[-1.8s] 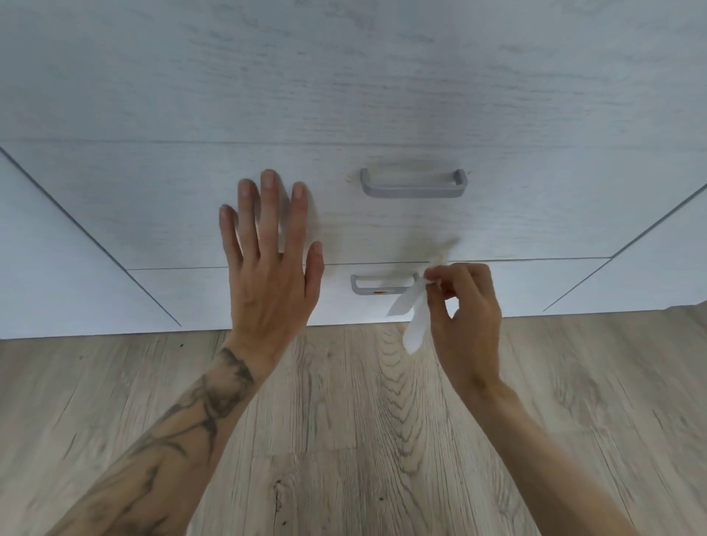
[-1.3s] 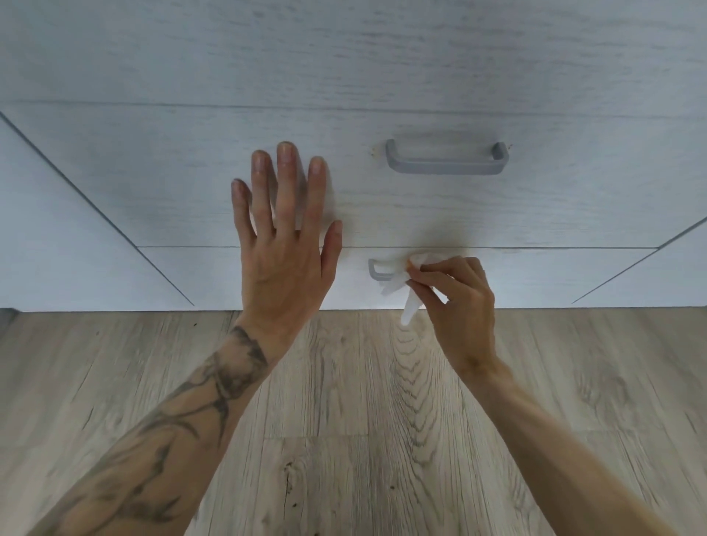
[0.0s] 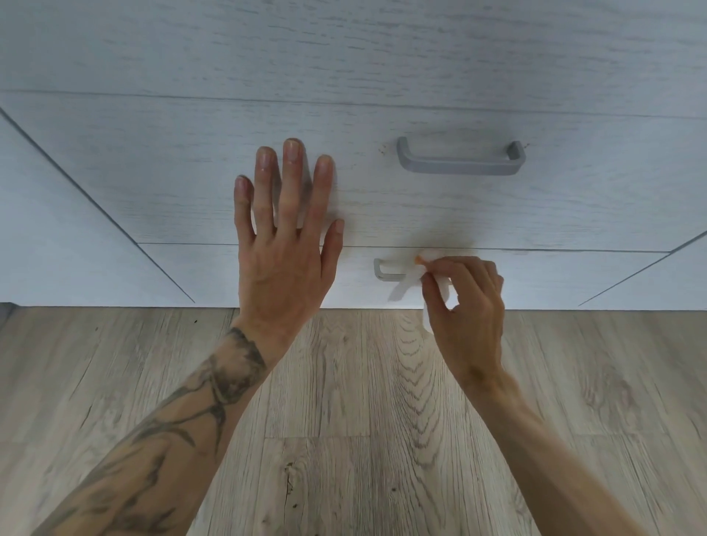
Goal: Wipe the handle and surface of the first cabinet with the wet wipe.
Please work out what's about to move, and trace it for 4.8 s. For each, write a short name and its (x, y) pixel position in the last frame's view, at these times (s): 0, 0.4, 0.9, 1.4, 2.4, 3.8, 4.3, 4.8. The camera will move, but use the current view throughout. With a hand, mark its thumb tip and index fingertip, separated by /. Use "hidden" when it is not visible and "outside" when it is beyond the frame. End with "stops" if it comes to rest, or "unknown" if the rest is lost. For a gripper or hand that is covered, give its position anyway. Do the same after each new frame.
white wet wipe: (424, 282) (410, 265) (380, 267) (386, 270) (370, 273) (441, 285) (434, 278) (378, 275)
right hand: (429, 277)/(425, 265) (402, 287)/(406, 274) (380, 275)/(381, 271) (390, 279)/(393, 278) (375, 266)/(376, 261) (457, 277)/(453, 265) (443, 285)/(448, 278) (387, 280)/(387, 271)

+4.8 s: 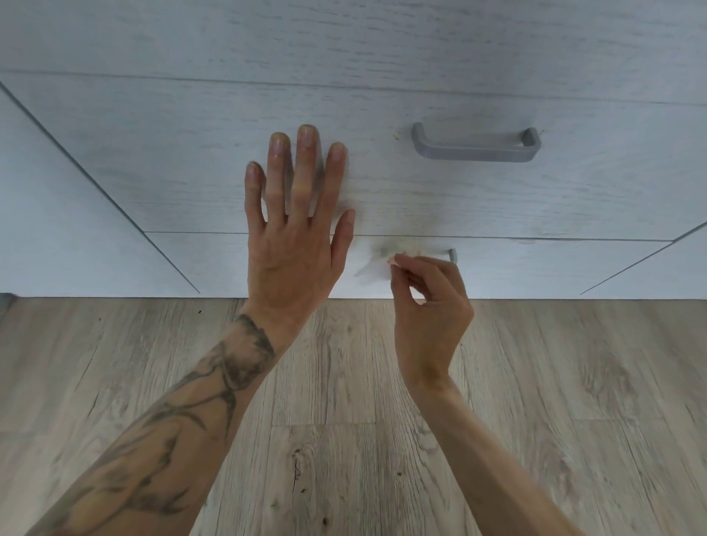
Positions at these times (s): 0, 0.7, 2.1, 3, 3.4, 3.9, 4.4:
white wet wipe: (387, 264) (425, 261) hidden hidden hidden hidden hidden
right hand: (396, 269)/(395, 259) (442, 280)/(437, 267) unknown

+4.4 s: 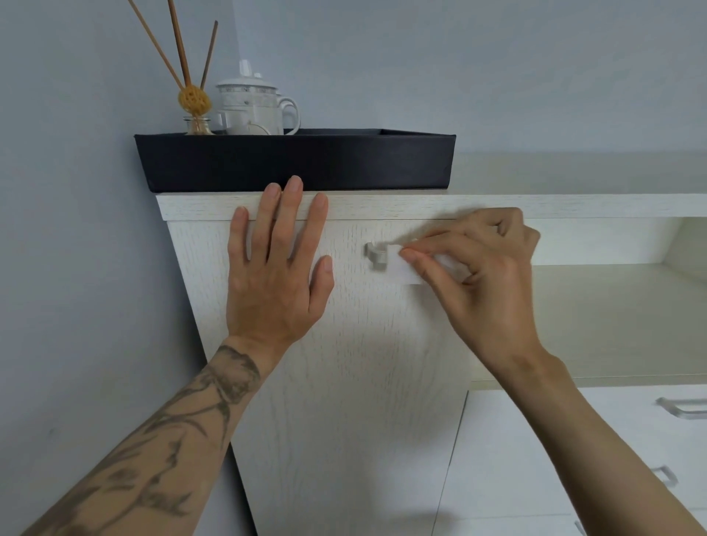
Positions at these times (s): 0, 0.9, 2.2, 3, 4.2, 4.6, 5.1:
white wet wipe: (404, 263) (409, 253) (383, 263) (379, 259) (468, 264) (456, 260) (365, 244)
right hand: (411, 251)/(411, 247) (422, 251)/(418, 240) (375, 247)/(375, 250) (394, 257)/(390, 252) (479, 266)/(484, 245) (466, 262)/(465, 252) (381, 256)/(378, 245)

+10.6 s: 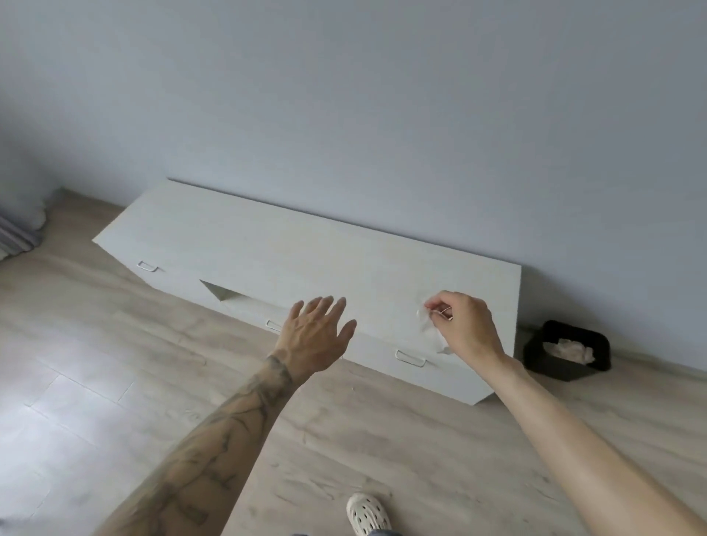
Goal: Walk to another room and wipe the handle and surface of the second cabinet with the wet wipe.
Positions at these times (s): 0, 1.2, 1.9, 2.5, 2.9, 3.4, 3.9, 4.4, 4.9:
white wet wipe: (431, 324) (414, 366) (413, 364) (409, 357) (410, 357) (410, 363) (398, 355) stops
left hand: (352, 319)/(341, 294) (378, 335)/(379, 321) stops
right hand: (436, 314)/(426, 310) (423, 369)/(418, 366) (415, 364)/(417, 361) (409, 362)/(410, 359) (409, 362)/(410, 358) (417, 364)/(413, 361) (400, 358)/(402, 357) stops

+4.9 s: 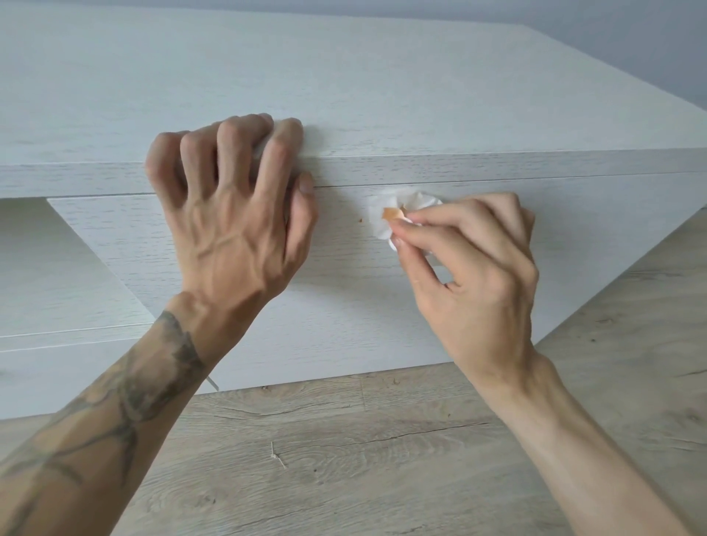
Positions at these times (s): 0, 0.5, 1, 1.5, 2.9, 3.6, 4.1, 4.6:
white wet wipe: (398, 214) (395, 220) (421, 226) (397, 218) (496, 224) (403, 238) (384, 240) (518, 240)
left hand: (288, 166)/(273, 126) (290, 165)/(275, 127) (289, 166)/(274, 127) (288, 167)/(273, 128) (289, 168)/(271, 129) (289, 165)/(271, 130) (289, 169)/(274, 131) (281, 183)/(270, 123)
right hand: (412, 222)/(407, 228) (405, 213)/(401, 225) (437, 232)/(436, 231) (418, 230)/(414, 221) (505, 246)/(516, 206) (409, 239)/(408, 227) (415, 227)/(403, 226) (542, 242)/(538, 228)

